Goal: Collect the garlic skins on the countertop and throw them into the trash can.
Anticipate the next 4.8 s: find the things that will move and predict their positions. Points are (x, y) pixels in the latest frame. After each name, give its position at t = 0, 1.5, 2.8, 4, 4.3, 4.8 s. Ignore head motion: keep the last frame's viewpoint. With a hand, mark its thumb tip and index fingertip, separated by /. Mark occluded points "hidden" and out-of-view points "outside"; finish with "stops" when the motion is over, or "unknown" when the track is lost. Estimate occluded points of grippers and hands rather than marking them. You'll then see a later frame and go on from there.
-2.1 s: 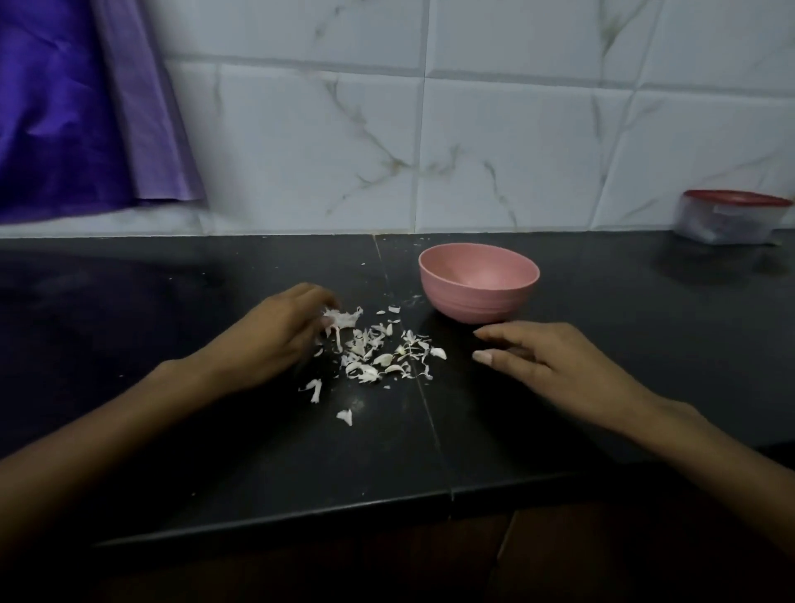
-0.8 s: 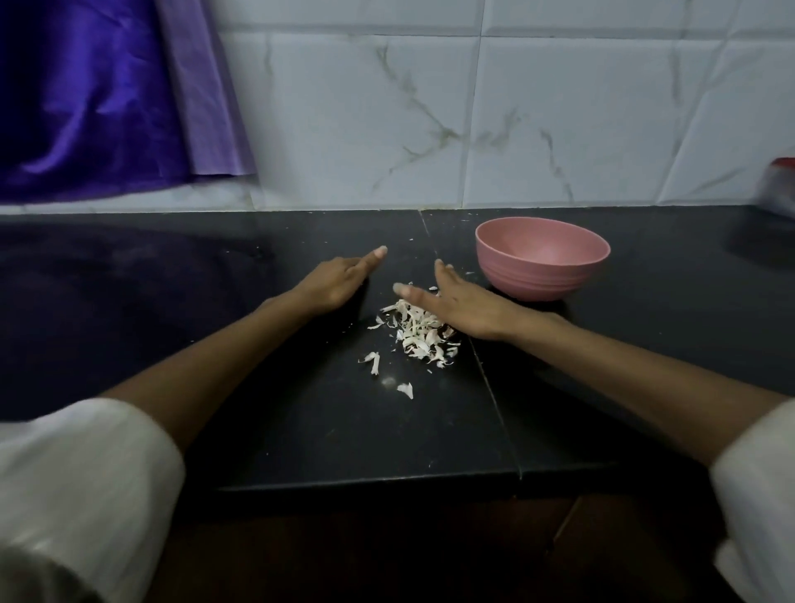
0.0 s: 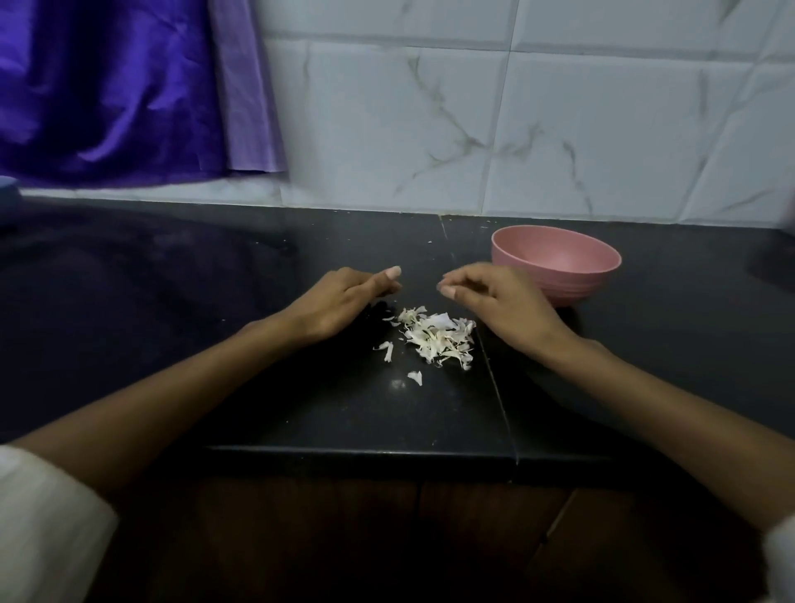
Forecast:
bunch of white garlic skins: (435, 337) (429, 316) (415, 320) (425, 328) (420, 336) (396, 337)
left hand: (398, 270)/(403, 290) (368, 269)/(342, 301) (370, 280)/(375, 283) (410, 279)/(409, 282) (408, 284)/(405, 290) (388, 295)/(391, 294)
right hand: (437, 290)/(434, 283) (396, 386)/(381, 313) (383, 338)/(391, 285) (429, 278)/(452, 263) (431, 306)/(449, 271) (397, 345)/(380, 329)

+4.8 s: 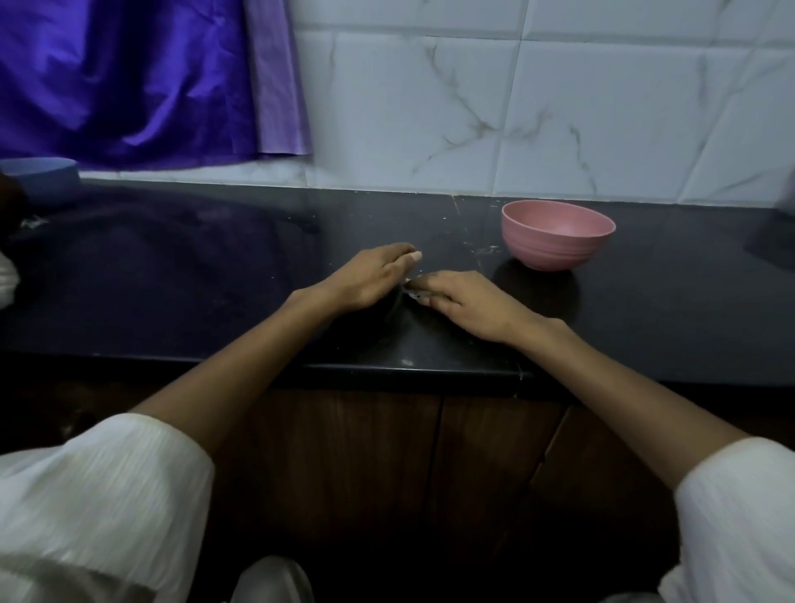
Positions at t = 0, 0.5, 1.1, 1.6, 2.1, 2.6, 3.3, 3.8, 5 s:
bunch of white garlic skins: (419, 295) (434, 293) (590, 274) outside outside outside outside outside hidden
left hand: (413, 255)/(415, 257) (401, 271)/(404, 249) (569, 297)/(552, 235) outside outside outside outside outside (554, 342)/(520, 261)
right hand: (420, 298)/(405, 286) (442, 284)/(427, 288) (585, 262)/(579, 249) outside outside outside outside outside (596, 348)/(620, 296)

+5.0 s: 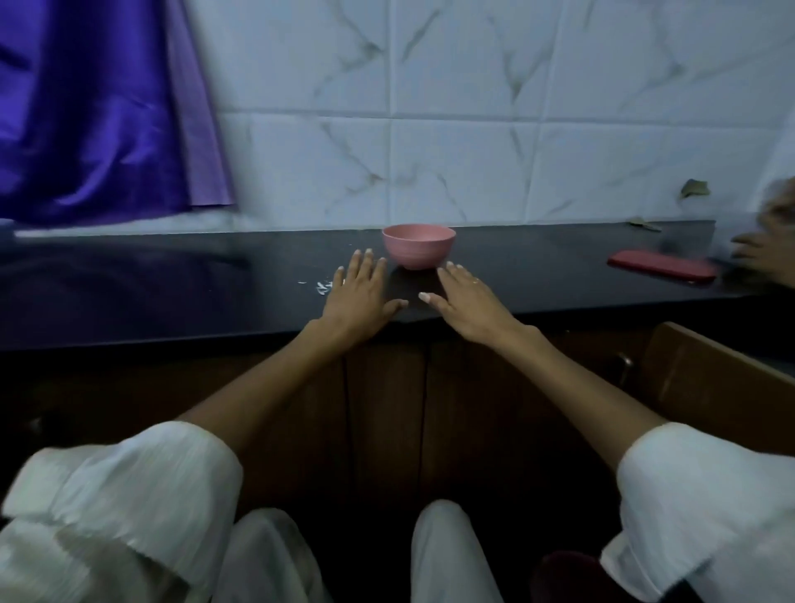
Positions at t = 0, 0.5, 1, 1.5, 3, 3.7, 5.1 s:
bunch of white garlic skins: (324, 288) (324, 288) (337, 283) (340, 290) (334, 293) (352, 269) (607, 494)
left hand: (403, 297)/(380, 253) (323, 280)/(292, 280) (321, 260)/(312, 267) (337, 254)/(333, 257) (318, 277)/(304, 293) (320, 280)/(306, 286) (568, 511)/(562, 487)
right hand: (423, 294)/(441, 267) (383, 310)/(411, 288) (333, 297)/(364, 275) (341, 283)/(355, 268) (364, 295)/(333, 291) (364, 272)/(347, 267) (607, 508)/(600, 492)

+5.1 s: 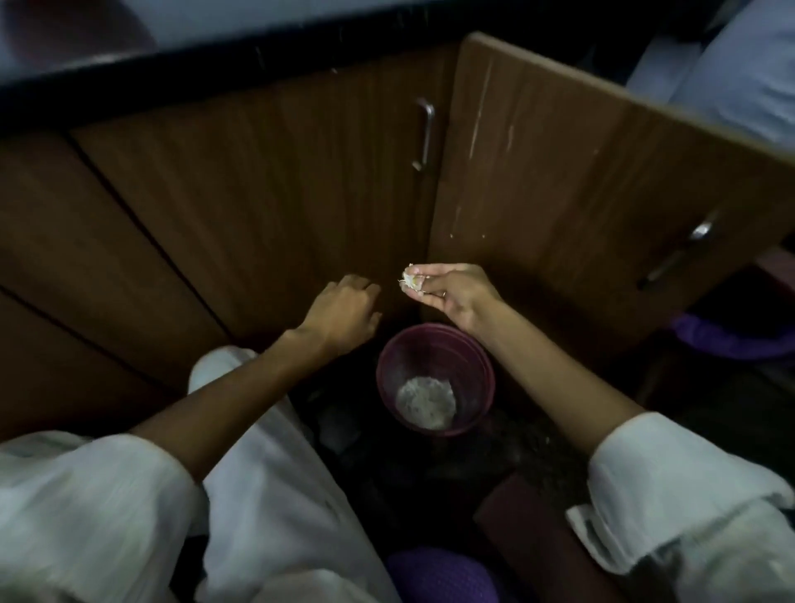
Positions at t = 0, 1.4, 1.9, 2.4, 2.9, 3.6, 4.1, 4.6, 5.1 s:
left hand: (380, 310)/(375, 287) (416, 376)/(419, 342) (383, 294)/(380, 239) (200, 102)/outside outside outside outside outside outside
right hand: (416, 294)/(409, 280) (425, 378)/(435, 358) (389, 284)/(398, 247) (211, 71)/outside outside outside outside outside outside

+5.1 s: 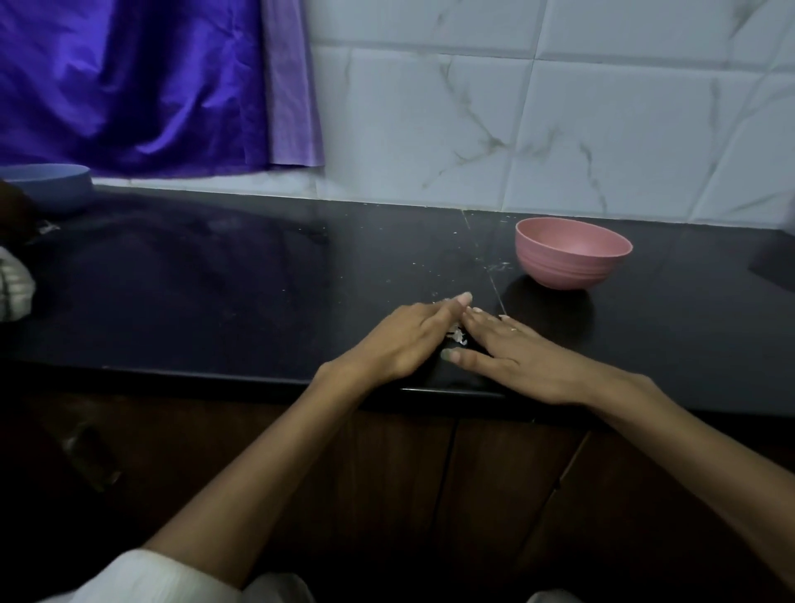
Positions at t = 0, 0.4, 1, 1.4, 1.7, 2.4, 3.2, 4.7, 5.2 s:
small white garlic skin scraps: (457, 334) (452, 330) (453, 330) (453, 332) (454, 334) (444, 340) (482, 399) (472, 449) (470, 446)
left hand: (461, 300)/(468, 306) (419, 276)/(425, 268) (455, 293)/(463, 281) (460, 325)/(488, 348) (477, 426)/(517, 436) (467, 429)/(523, 437) (468, 423)/(522, 430) (470, 430)/(525, 438) (455, 418)/(504, 432)
right hand: (450, 358)/(453, 307) (458, 312)/(464, 283) (465, 308)/(453, 288) (503, 305)/(472, 291) (497, 310)/(469, 295) (425, 328)/(414, 312) (478, 347)/(439, 382) (407, 318)/(408, 291) unknown

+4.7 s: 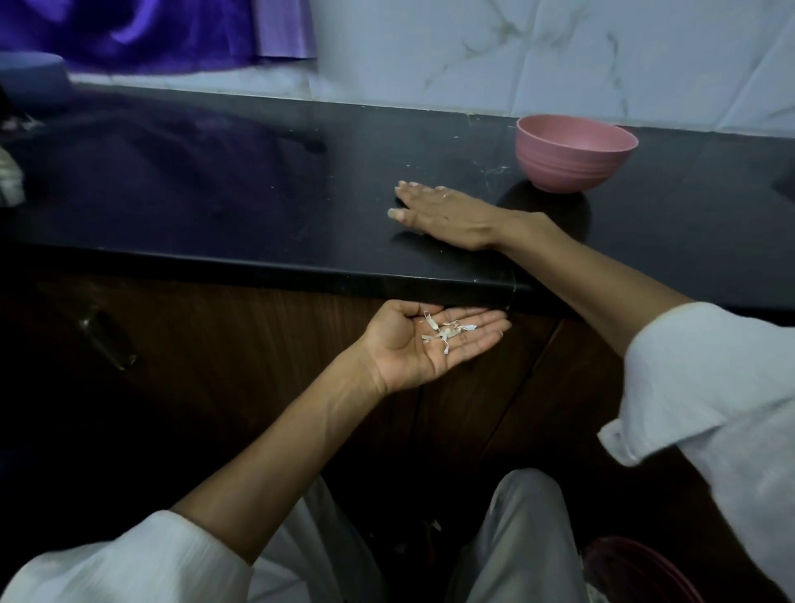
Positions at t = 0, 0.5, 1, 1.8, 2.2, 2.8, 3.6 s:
small white garlic skin scraps: (447, 331) (447, 331) (447, 332) (446, 333) (440, 340) (481, 388) outside
left hand: (447, 316)/(498, 323) (435, 307)/(480, 320) (446, 312)/(496, 321) (445, 312)/(493, 320) (444, 310)/(489, 315) (495, 367)/(526, 376) (668, 581)/outside

